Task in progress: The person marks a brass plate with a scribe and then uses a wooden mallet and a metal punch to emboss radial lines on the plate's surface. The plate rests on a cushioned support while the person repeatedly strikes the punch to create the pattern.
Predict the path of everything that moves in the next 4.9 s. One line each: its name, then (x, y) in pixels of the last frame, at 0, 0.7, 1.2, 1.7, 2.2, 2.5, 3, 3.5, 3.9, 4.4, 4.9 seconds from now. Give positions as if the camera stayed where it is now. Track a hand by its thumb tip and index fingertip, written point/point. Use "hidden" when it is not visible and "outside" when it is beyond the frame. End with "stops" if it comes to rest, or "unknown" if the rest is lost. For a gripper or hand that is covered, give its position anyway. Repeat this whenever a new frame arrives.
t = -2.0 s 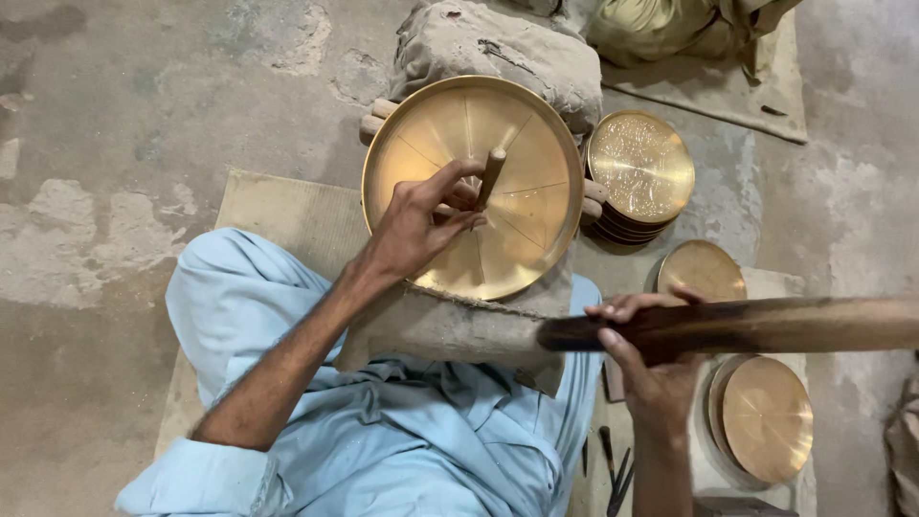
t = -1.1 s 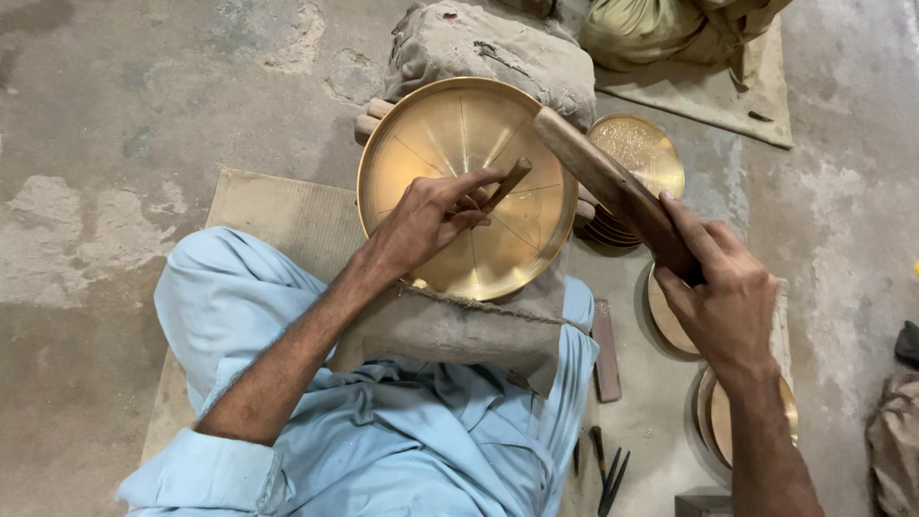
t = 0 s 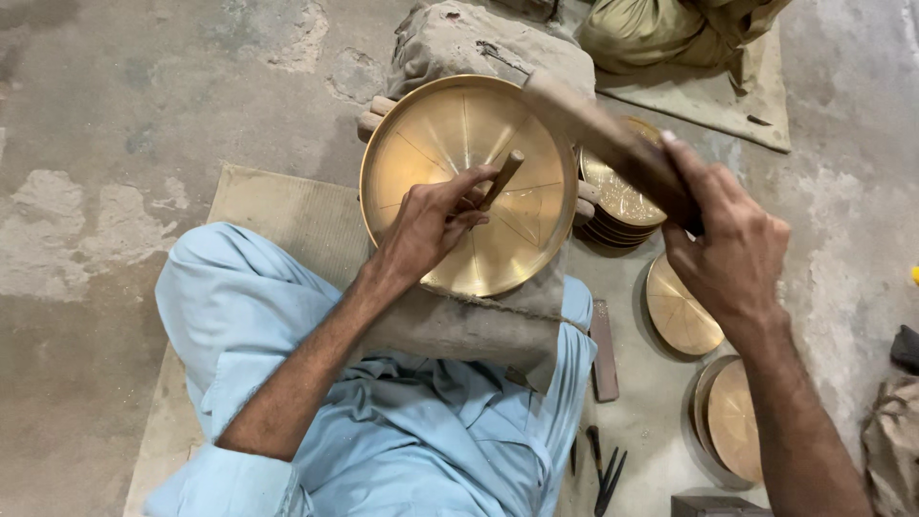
long wooden mallet: (639, 165) (620, 153) (637, 103) (632, 95) (606, 123) (610, 124) (612, 136) (632, 167) (599, 131) (628, 160) (606, 155)
metal punch: (500, 182) (492, 178) (487, 181) (477, 183) (469, 185) (467, 189) (468, 191) (468, 199) (458, 195) (453, 206) (453, 203)
left hand: (484, 216)/(498, 164) (482, 215)/(487, 165) (483, 218)/(481, 168) (478, 219)/(471, 173) (476, 220)/(464, 176) (476, 222)/(463, 178) (472, 224)/(462, 178) (475, 223)/(458, 183) (472, 226)/(451, 187) (472, 229)/(450, 196) (473, 228)/(452, 204)
right hand: (670, 215)/(669, 140) (664, 215)/(648, 136) (656, 193)/(670, 118) (643, 171)/(656, 86) (658, 167)/(632, 86) (652, 164)/(631, 90) (654, 176)/(629, 93) (644, 182)/(592, 133) (639, 157)/(607, 91) (630, 169)/(582, 125) (635, 188)/(588, 117)

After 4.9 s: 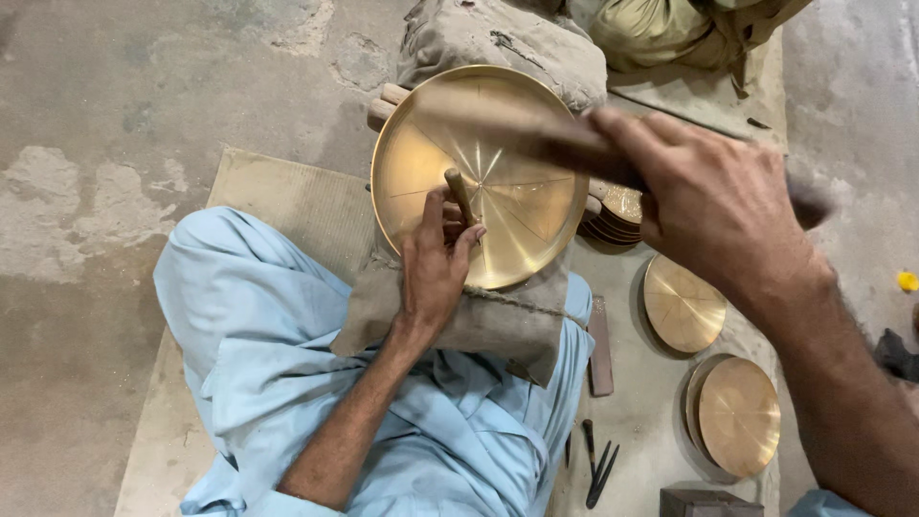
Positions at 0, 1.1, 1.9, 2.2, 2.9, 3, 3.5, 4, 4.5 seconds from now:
long wooden mallet: (620, 155) (645, 179) (635, 168) (700, 254) (624, 208) (650, 186) (655, 199) (660, 222) (635, 258)
metal punch: (461, 198) (461, 207) (490, 196) (515, 202) (520, 204) (521, 204) (528, 210) (531, 217) (535, 230)
left hand: (481, 225)/(461, 199) (481, 227)/(458, 203) (492, 237)/(490, 179) (509, 241)/(518, 182) (508, 238)/(521, 187) (507, 237)/(522, 186) (503, 238)/(528, 192) (503, 244)/(534, 199) (499, 256)/(539, 217)
right hand: (648, 190)/(605, 117) (646, 190)/(596, 144) (579, 211)/(597, 192) (563, 296)/(586, 280) (645, 271)/(671, 215) (668, 266)/(697, 199) (671, 265)/(699, 195) (670, 285)/(704, 220) (650, 313)/(674, 253)

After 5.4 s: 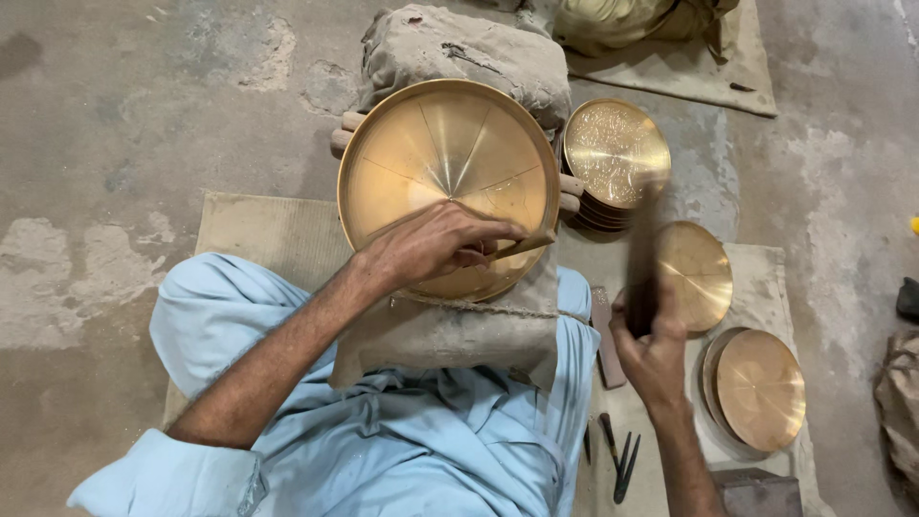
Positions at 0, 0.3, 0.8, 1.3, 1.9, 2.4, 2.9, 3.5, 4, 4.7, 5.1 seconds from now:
long wooden mallet: (643, 266) (596, 278) (586, 287) (583, 293) (611, 307) (577, 288) (583, 249) (634, 277) (623, 291) (597, 296) (585, 307)
metal punch: (520, 247) (521, 252) (518, 258) (513, 262) (510, 267) (502, 245) (494, 230) (499, 243) stops
left hand: (482, 261)/(526, 231) (482, 265)/(524, 237) (481, 266)/(520, 243) (483, 272)/(518, 244) (477, 263)/(513, 248) (467, 258)/(504, 229) (458, 255)/(496, 220) (463, 256)/(497, 225) stops
right hand: (618, 313)/(642, 270) (618, 331)/(628, 277) (602, 338)/(616, 290) (595, 338)/(611, 297) (592, 328)/(615, 311) (589, 334)/(600, 293) (616, 306)/(621, 250) (607, 315)/(626, 292) (592, 334)/(614, 313) (568, 357)/(595, 325) (553, 368)/(578, 328)

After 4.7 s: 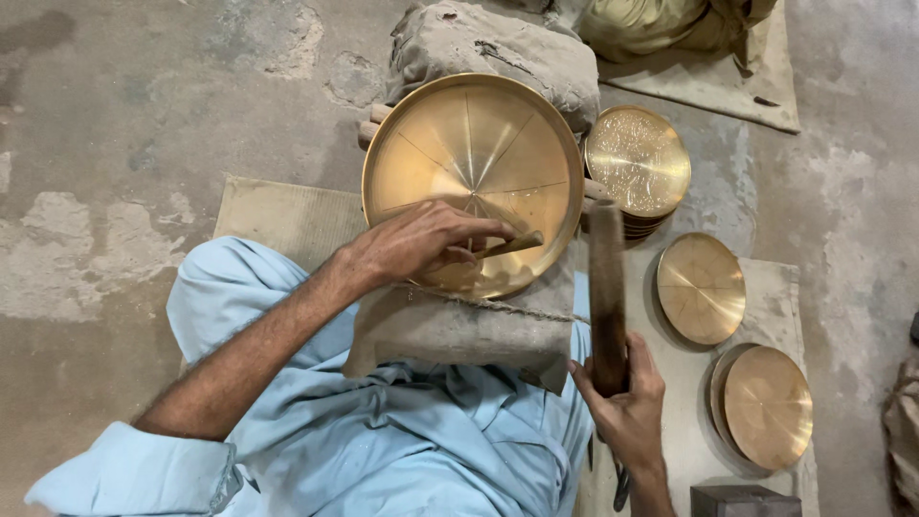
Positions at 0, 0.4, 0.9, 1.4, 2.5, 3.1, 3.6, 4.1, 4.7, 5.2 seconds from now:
long wooden mallet: (607, 303) (593, 313) (611, 337) (611, 343) (567, 337) (616, 360) (609, 356) (595, 356) (558, 371) (573, 356)
metal punch: (510, 246) (509, 245) (509, 258) (507, 257) (496, 261) (495, 262) (492, 261) (488, 263) (485, 267) (476, 235)
left hand: (471, 260)/(513, 229) (471, 256)/(512, 229) (471, 267)/(509, 244) (463, 274)/(498, 247) (454, 269)/(501, 243) (453, 269)/(494, 245) (449, 270)/(490, 246) (447, 269)/(485, 248) (447, 272)/(484, 252) (443, 255)/(474, 225)
right hand: (574, 363)/(604, 332) (558, 374)/(586, 335) (552, 382)/(593, 356) (541, 390)/(579, 355) (535, 394)/(568, 355) (554, 383)/(594, 358) (549, 387)/(583, 359) (541, 393)/(572, 361) (512, 415)/(536, 386) (531, 402)/(554, 369)

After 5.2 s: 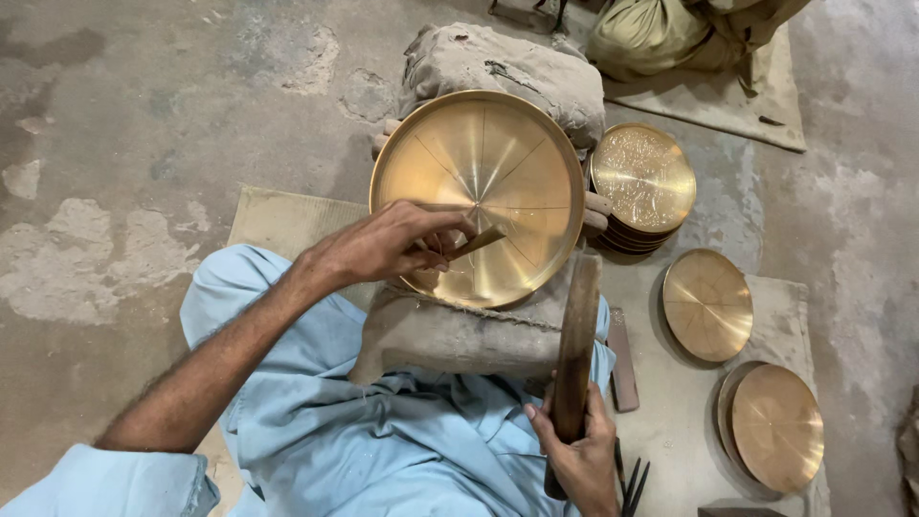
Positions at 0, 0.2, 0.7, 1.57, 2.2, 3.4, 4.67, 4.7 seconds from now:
long wooden mallet: (574, 366) (573, 358) (564, 385) (608, 335) (618, 191) (613, 103) (629, 256) (629, 256)
metal punch: (475, 244) (482, 252) (485, 274) (409, 178) (402, 183) (462, 184) (540, 217) (540, 217)
left hand: (444, 263)/(473, 234) (441, 264)/(475, 241) (446, 277)/(478, 263) (412, 221)/(412, 171) (416, 228)/(399, 171) (464, 226)/(459, 163) (508, 241)/(542, 201) (508, 242)/(542, 201)
right hand: (532, 412)/(556, 380) (535, 408)/(569, 371) (522, 411)/(547, 385) (558, 365)/(585, 352) (574, 237)/(607, 206) (570, 140)/(609, 96) (633, 315)/(668, 268) (635, 316)/(667, 268)

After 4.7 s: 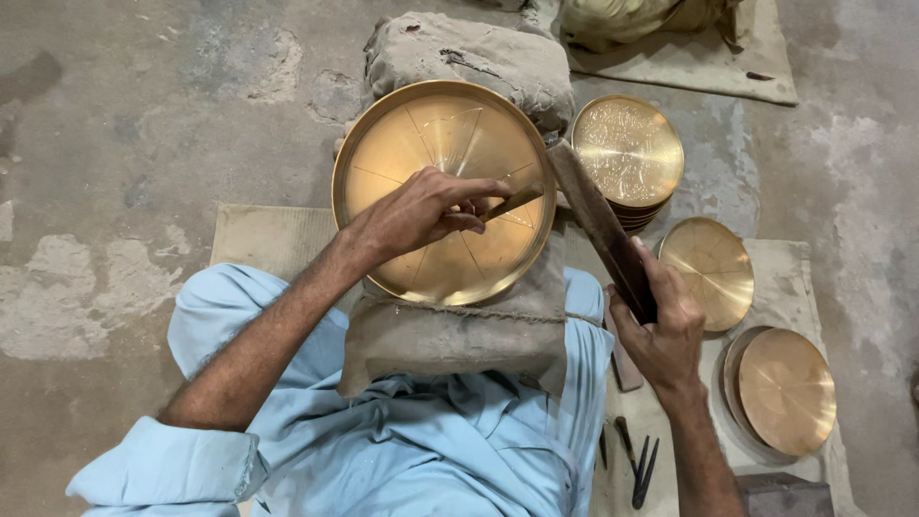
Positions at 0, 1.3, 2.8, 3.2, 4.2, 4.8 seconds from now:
long wooden mallet: (605, 233) (678, 210) (656, 205) (582, 216) (584, 218) (602, 188)
metal punch: (513, 203) (509, 205) (504, 207) (499, 205) (486, 199) (481, 201)
left hand: (484, 230)/(513, 187) (478, 229)/(507, 192) (469, 230)/(497, 192) (467, 229)/(494, 191) (462, 233)/(481, 186) (455, 233)/(472, 185)
right hand: (616, 291)/(641, 240) (635, 266)/(686, 216) (624, 269)/(674, 207) (618, 281)/(624, 221) (618, 272)/(612, 210) (618, 254)/(638, 175)

